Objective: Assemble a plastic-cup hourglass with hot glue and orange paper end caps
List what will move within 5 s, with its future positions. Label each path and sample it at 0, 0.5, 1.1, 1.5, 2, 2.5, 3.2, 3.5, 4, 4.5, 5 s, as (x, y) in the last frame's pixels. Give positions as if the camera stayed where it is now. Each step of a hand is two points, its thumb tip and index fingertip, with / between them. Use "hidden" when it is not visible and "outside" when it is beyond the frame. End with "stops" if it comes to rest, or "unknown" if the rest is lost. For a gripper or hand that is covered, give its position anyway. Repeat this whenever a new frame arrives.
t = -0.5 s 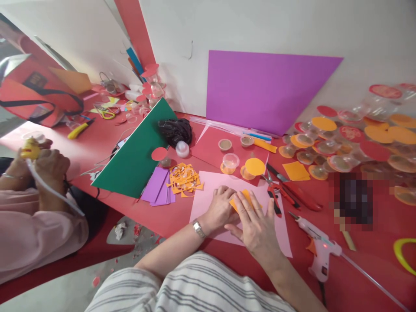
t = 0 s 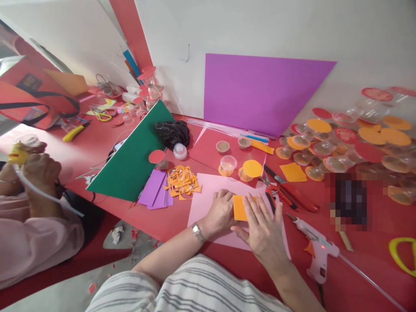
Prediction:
right hand: (236, 220)/(243, 196) (231, 218)/(234, 195) (241, 221)/(249, 197) (239, 220)/(244, 196) (228, 217)/(233, 194) (229, 220)/(232, 198) (233, 217)/(236, 198) (233, 216)/(236, 196) (229, 217)/(233, 195) (233, 217)/(242, 195) (226, 215)/(231, 193)

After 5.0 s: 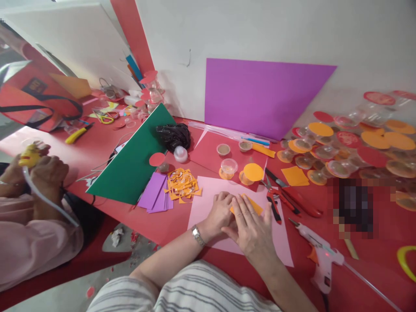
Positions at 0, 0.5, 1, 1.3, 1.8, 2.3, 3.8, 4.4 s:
plastic-cup hourglass with square orange end cap: (243, 209) (241, 210) (242, 209) (243, 208) (233, 198) (241, 207) stops
left hand: (240, 215)/(242, 206) (242, 218)/(242, 206) (240, 215)/(240, 208) (238, 214)/(240, 207) (240, 208)/(238, 196) (241, 217)/(241, 210) (244, 214)/(241, 207) (245, 218)/(240, 202)
right hand: (227, 220)/(231, 197) (234, 223)/(246, 198) (230, 221)/(239, 196) (226, 221)/(233, 197) (265, 225)/(275, 200) (238, 222)/(240, 200) (246, 227)/(239, 212) (257, 222)/(260, 201)

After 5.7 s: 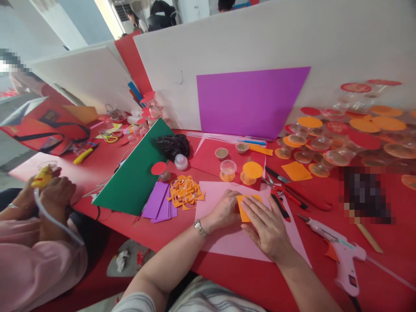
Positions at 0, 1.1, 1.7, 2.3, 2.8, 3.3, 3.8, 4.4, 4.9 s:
left hand: (252, 214)/(246, 211) (249, 216)/(245, 213) (248, 220)/(246, 215) (248, 227)/(246, 214) (249, 224)/(244, 214) (250, 226)/(245, 214) (250, 226)/(247, 213) (249, 228)/(246, 216) (254, 227)/(248, 218)
right hand: (243, 221)/(240, 203) (243, 220)/(241, 201) (244, 220)/(246, 198) (240, 225)/(239, 205) (242, 223)/(238, 207) (246, 223)/(247, 201) (245, 221)/(247, 200) (239, 224)/(237, 207) (248, 224)/(247, 202)

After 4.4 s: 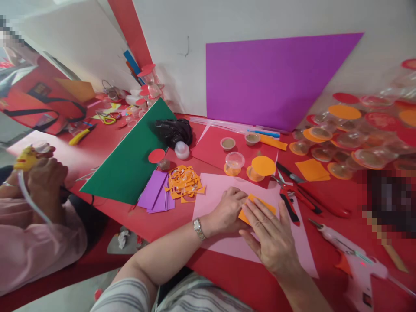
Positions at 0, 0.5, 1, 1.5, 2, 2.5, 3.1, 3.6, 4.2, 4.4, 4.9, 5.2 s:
right hand: (242, 225)/(242, 207) (253, 227)/(254, 203) (252, 235)/(253, 206) (258, 231)/(257, 203) (258, 234)/(258, 202) (259, 235)/(255, 203) (255, 236)/(253, 203) (251, 236)/(248, 205) (249, 232)/(247, 207) (249, 231)/(246, 208) (251, 236)/(254, 206) (248, 228)/(248, 202)

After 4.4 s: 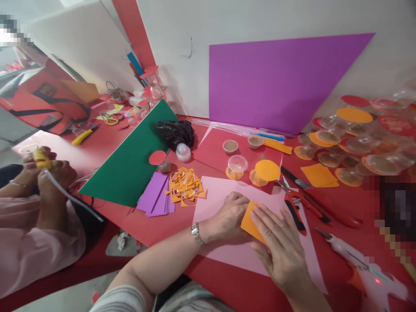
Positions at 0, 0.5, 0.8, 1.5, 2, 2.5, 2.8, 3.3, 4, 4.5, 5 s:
left hand: (259, 239)/(252, 223) (259, 234)/(253, 227) (257, 232)/(252, 219) (257, 233)/(252, 220) (260, 235)/(253, 221) (258, 233)/(252, 222) (257, 240)/(252, 223) (255, 236)/(252, 220) (257, 232)/(253, 223) stops
right hand: (252, 240)/(249, 214) (254, 246)/(258, 213) (250, 236)/(251, 209) (250, 238)/(252, 210) (253, 241)/(257, 212) (253, 236)/(252, 211) stops

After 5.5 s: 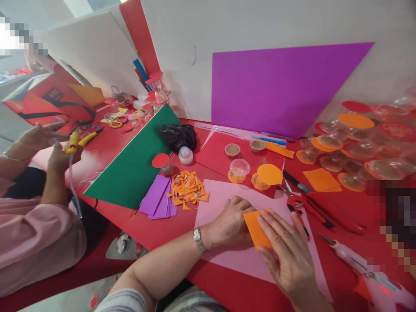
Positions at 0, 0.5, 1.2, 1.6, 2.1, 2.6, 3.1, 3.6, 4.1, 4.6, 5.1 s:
left hand: (259, 237)/(253, 228) (260, 237)/(252, 230) (257, 238)/(255, 226) (261, 239)/(255, 227) (258, 233)/(253, 227) (259, 235)/(252, 229) (261, 237)/(256, 225) (258, 233)/(254, 226) (259, 232)/(255, 228) (259, 230)/(258, 223) (262, 236)/(261, 223)
right hand: (259, 243)/(260, 216) (253, 239)/(253, 215) (255, 243)/(252, 220) (259, 242)/(255, 221) (252, 243)/(249, 223) (252, 244)/(251, 220) (253, 241)/(255, 217) (248, 243)/(245, 222) (257, 238)/(260, 211) (247, 248)/(245, 221) (258, 246)/(256, 216)

